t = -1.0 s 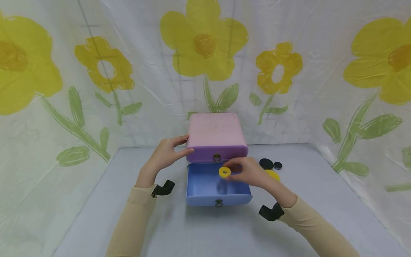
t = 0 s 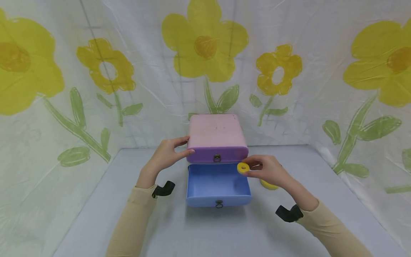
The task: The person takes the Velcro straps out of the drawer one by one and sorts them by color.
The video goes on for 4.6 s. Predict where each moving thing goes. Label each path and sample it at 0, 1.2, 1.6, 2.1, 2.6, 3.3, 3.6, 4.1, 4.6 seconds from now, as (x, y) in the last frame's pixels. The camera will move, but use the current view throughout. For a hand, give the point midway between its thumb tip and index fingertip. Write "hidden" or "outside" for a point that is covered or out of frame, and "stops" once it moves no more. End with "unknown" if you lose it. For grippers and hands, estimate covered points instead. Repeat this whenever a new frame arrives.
small yellow Velcro roll: (243, 168) (265, 167) (271, 167) (275, 169) (279, 171) (283, 174) (285, 177) stops
right hand: (240, 169) (263, 168) (269, 168) (273, 169) (277, 171) (281, 176) (283, 178) stops

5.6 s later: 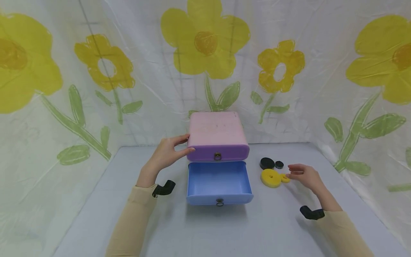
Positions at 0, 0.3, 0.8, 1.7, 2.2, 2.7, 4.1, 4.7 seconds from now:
right hand: (284, 171) (284, 166) (276, 163) (253, 176) (239, 191) (229, 205) (220, 211) (220, 209)

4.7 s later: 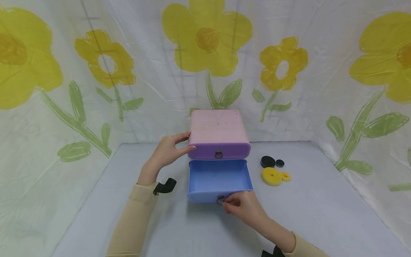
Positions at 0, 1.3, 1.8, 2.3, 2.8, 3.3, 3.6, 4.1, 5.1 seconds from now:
blue plastic drawer: (220, 183) (219, 172) (218, 168) stops
right hand: (221, 207) (219, 185) (217, 180) (216, 176) (216, 174) (216, 173) (215, 172) (219, 177) (216, 184)

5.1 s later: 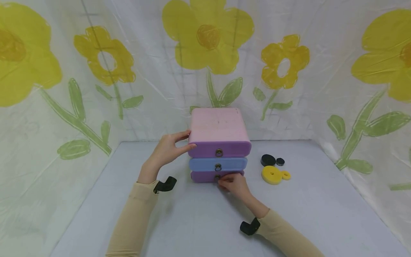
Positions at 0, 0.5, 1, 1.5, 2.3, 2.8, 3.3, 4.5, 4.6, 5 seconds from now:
purple plastic drawer: (217, 176) (217, 176) (217, 177) (218, 178) (218, 182) (219, 185) (219, 188) stops
right hand: (216, 182) (217, 182) (218, 183) (218, 185) (218, 192) (219, 198) (220, 203) (219, 210) stops

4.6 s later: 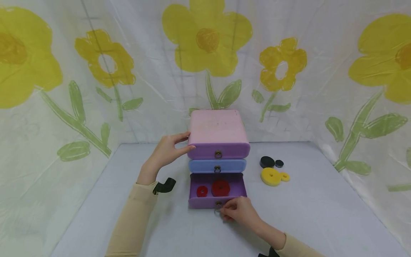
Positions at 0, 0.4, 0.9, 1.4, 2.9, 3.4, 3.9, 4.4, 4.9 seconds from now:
right hand: (218, 212) (219, 212) (223, 211) (230, 195) (217, 186) (216, 188) (216, 189) (217, 189) (220, 188)

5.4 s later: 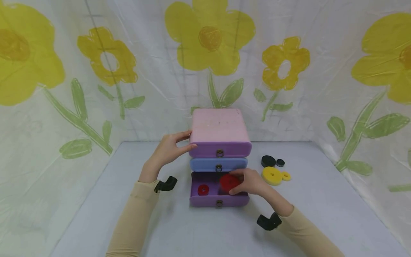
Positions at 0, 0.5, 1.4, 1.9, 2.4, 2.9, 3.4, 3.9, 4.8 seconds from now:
large red Velcro roll: (229, 183) (238, 183) (257, 184) (264, 187) (271, 191) (276, 193) stops
right hand: (227, 183) (235, 182) (254, 183) (261, 187) (267, 191) (272, 193) (276, 192) (276, 191) (278, 187)

